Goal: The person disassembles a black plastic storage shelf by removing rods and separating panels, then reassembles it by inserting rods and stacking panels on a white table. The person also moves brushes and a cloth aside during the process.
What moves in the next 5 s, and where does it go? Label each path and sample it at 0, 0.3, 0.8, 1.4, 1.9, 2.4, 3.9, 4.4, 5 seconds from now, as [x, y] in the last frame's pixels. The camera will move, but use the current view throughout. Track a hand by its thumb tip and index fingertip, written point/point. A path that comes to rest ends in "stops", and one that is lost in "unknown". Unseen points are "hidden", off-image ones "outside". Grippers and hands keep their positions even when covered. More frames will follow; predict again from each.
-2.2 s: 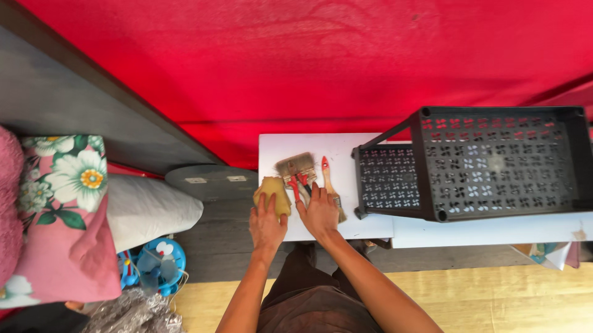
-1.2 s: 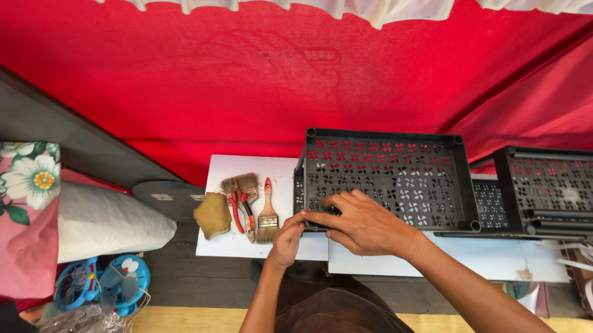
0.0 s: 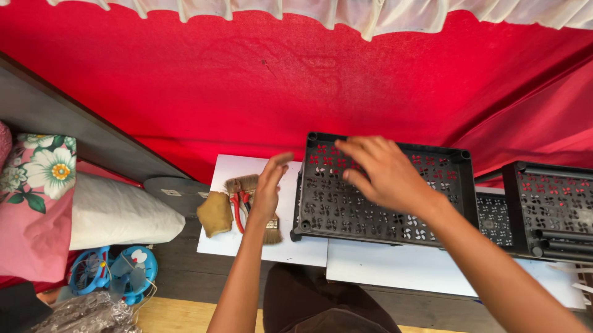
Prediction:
black perforated plastic tray: [385, 192] [399, 197] [405, 207] [402, 206] [404, 210] [404, 206] [374, 196] [364, 206] [378, 198]
left hand: [278, 171]/[288, 162] [313, 141]/[331, 139] [323, 154]/[339, 156] [322, 153]/[331, 161] [322, 160]/[331, 160] [322, 153]/[329, 160] [457, 251]/[471, 246] [448, 254]/[475, 240] [446, 260]/[481, 255]
right hand: [345, 177]/[340, 145] [341, 149]/[334, 125] [340, 151]/[331, 142] [337, 149]/[330, 141] [320, 155]/[330, 150] [324, 153]/[335, 145] [419, 238]/[429, 231] [411, 237]/[425, 230] [421, 238]/[432, 230]

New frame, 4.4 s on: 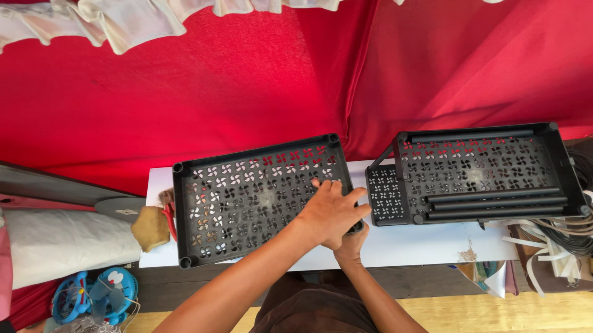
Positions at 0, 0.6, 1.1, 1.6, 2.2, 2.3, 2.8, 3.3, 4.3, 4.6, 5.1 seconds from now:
black perforated plastic tray: [266, 199] [277, 188] [279, 184] [273, 187] [283, 177] [294, 171] [322, 183] [307, 211] [286, 198] [285, 200] [275, 201]
black plastic rod: hidden hidden hidden hidden hidden hidden [207, 233] [210, 235] [222, 236] [222, 238] [229, 236]
left hand: [337, 233]/[362, 214] [336, 240]/[366, 229] [351, 236]/[373, 224] [351, 230]/[364, 221] [233, 208]/[229, 199] [168, 212]/[165, 205] [212, 233]/[208, 227] [214, 236]/[211, 232] [221, 245]/[220, 235] [205, 217]/[213, 211] [240, 206]/[241, 200]
right hand: [325, 220]/[338, 211] [331, 219]/[340, 209] [335, 222]/[344, 199] [365, 184]/[357, 173] [372, 171]/[362, 164] [381, 173]/[369, 166] [399, 234]/[391, 221] [326, 292]/[346, 277] [280, 256]/[289, 249] [291, 258]/[312, 255] [221, 242]/[235, 230]

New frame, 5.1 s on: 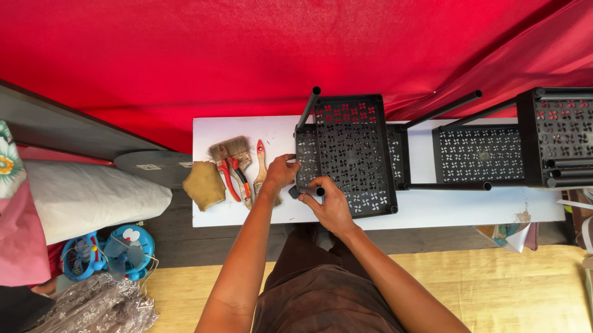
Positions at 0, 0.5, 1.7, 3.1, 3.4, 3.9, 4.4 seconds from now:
black plastic rod: [311, 191] [312, 193] [318, 163] [368, 138] stops
black plastic rod: [309, 108] [309, 108] [309, 108] [279, 111] [284, 102] [332, 144] [367, 133]
left hand: [299, 163]/[296, 157] [300, 165]/[298, 157] [312, 170]/[308, 161] [285, 142]/[285, 125] [286, 142]/[286, 125] [286, 142]/[284, 126] [334, 149]/[329, 131]
right hand: [300, 197]/[312, 185] [303, 195]/[310, 186] [328, 170]/[323, 158] [286, 123]/[289, 118] [292, 114]/[289, 107] [331, 166]/[342, 154] [392, 192]/[406, 191]

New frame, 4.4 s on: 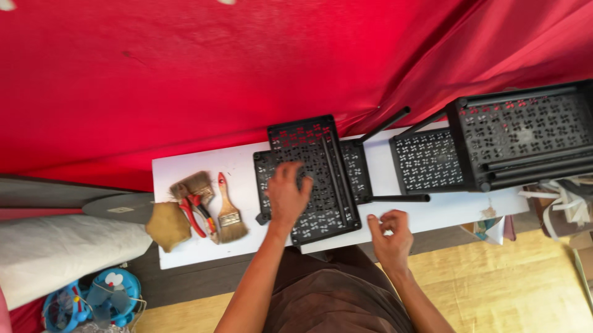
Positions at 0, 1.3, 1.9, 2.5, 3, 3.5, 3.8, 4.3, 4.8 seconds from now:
black plastic rod: [399, 198] [399, 201] [415, 173] [315, 178] [327, 174] stops
black plastic rod: [384, 126] [384, 126] [384, 126] [384, 126] [384, 126] [392, 130] [388, 129] [395, 115] [329, 177]
left hand: [308, 178]/[301, 161] [358, 196]/[354, 179] [362, 196]/[354, 181] [299, 189]/[298, 179] [341, 184]/[332, 161] [358, 181]/[346, 152] [353, 178]/[342, 165] [357, 172]/[346, 157] [298, 190]/[289, 175]
right hand: [370, 214]/[383, 211] [382, 206]/[383, 198] [405, 192]/[405, 177] [316, 189]/[321, 173] [370, 152]/[390, 141] [368, 138]/[382, 131] [369, 135]/[378, 132] [386, 125]/[386, 111] [328, 185]/[333, 168]

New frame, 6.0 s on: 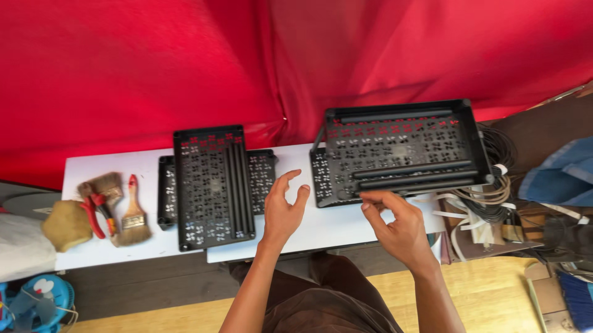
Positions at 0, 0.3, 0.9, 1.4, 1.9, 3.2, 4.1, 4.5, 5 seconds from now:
black two-tier plastic shelf holding spare rods: [399, 153] [399, 153] [399, 153] [399, 153] [399, 153] [409, 136] [427, 134] [411, 141] [415, 136]
small black plastic clip: hidden hidden hidden hidden hidden hidden [425, 181] [414, 185] [421, 165]
left hand: [306, 188]/[298, 173] [327, 185]/[337, 178] [337, 143]/[328, 154] [339, 143]/[326, 151] [364, 145]/[359, 122] [469, 153]/[439, 124] [409, 158]/[393, 129] [388, 169]/[374, 145] [390, 168]/[376, 144]
right hand: [363, 206]/[364, 194] [379, 203]/[374, 193] [341, 190]/[349, 155] [339, 187]/[343, 156] [342, 189]/[351, 161] [485, 122]/[484, 120] [453, 178]/[454, 154] [408, 195]/[407, 179] [408, 192]/[410, 184]

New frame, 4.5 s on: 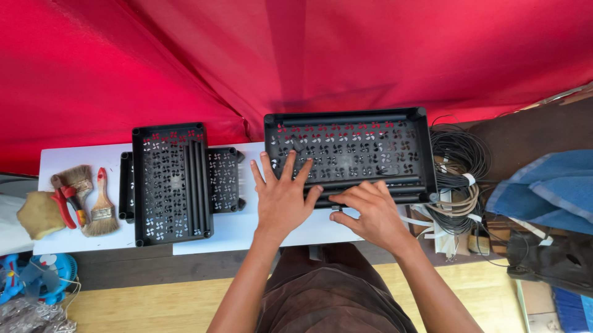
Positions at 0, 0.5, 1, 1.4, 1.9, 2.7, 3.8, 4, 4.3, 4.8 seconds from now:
black two-tier plastic shelf holding spare rods: [346, 159] [345, 156] [339, 163] [337, 161] [335, 160] [328, 171] [332, 176] [323, 176] [342, 171] [337, 166]
small black plastic clip: [337, 209] [345, 187] [352, 166] stops
left hand: [319, 188]/[308, 160] [319, 187]/[309, 160] [289, 190]/[281, 170] [265, 212]/[282, 197] [279, 214]/[281, 207] [262, 134]/[276, 125] [266, 167]/[276, 156] [245, 158]/[247, 147] [347, 201]/[343, 180] [433, 204]/[450, 182]
right hand: [332, 218]/[334, 201] [332, 216]/[337, 207] [349, 180]/[352, 161] [275, 228]/[264, 211] [272, 219]/[258, 207] [272, 142]/[262, 118] [238, 175]/[250, 156] [295, 170]/[297, 147] [445, 176]/[453, 158] [409, 195]/[415, 179]

